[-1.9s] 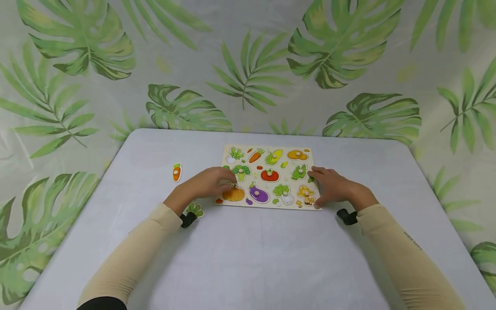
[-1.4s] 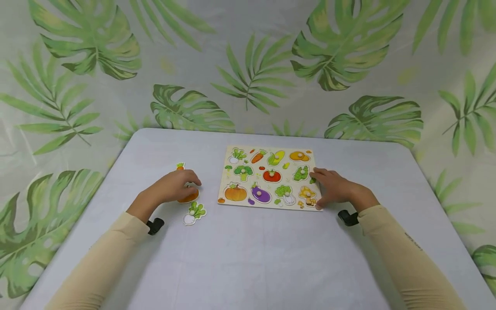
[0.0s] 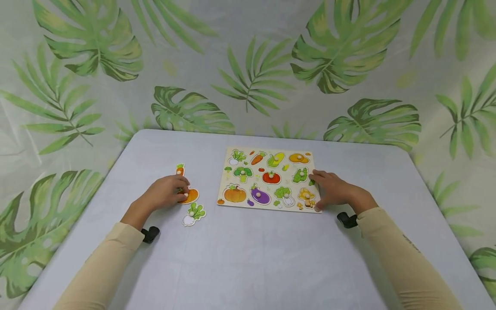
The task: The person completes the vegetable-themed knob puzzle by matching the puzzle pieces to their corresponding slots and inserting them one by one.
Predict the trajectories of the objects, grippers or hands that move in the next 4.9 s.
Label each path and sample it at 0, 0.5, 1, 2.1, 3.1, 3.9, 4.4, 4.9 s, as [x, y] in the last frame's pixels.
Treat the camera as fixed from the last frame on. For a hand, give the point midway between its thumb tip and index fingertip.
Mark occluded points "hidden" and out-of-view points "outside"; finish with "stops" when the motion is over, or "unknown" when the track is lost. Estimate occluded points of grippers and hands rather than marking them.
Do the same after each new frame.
orange pumpkin puzzle piece: [188, 195] [190, 192] [193, 191] [216, 191] [231, 194] [234, 195] stops
left hand: [192, 196] [194, 192] [197, 191] [220, 191] [235, 193] [238, 194] stops

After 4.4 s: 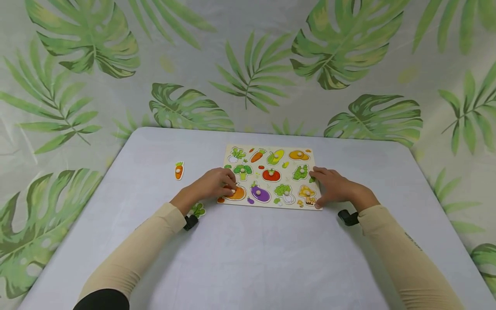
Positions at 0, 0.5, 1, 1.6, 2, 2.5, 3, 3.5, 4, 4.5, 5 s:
carrot puzzle piece: [179, 171] [179, 171] [179, 171] [179, 171] [179, 171] [179, 171] [179, 171] [179, 171] [179, 170] [184, 165] [209, 159]
left hand: [239, 192] [240, 192] [240, 192] [221, 182] [205, 177] [185, 170] [185, 170] [184, 170] [184, 170] [188, 165] [214, 159]

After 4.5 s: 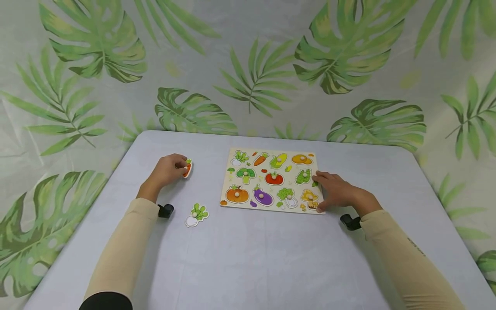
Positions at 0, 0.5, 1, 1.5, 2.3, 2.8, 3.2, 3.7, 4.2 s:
carrot puzzle piece: [188, 168] [213, 162] [244, 161] [257, 160] stops
left hand: [192, 169] [217, 162] [249, 161] [259, 160] [265, 159] [264, 159] [264, 160] [263, 160] [249, 147]

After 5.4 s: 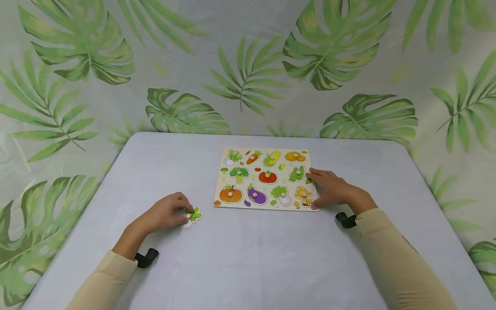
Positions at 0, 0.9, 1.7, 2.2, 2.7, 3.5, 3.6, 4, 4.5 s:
white radish puzzle piece: [191, 218] [191, 218] [190, 214] [193, 201] [201, 180] [222, 161] [225, 160] [231, 159] [233, 158]
left hand: [195, 216] [194, 218] [194, 213] [198, 201] [206, 181] [224, 161] [227, 159] [234, 157] [237, 157]

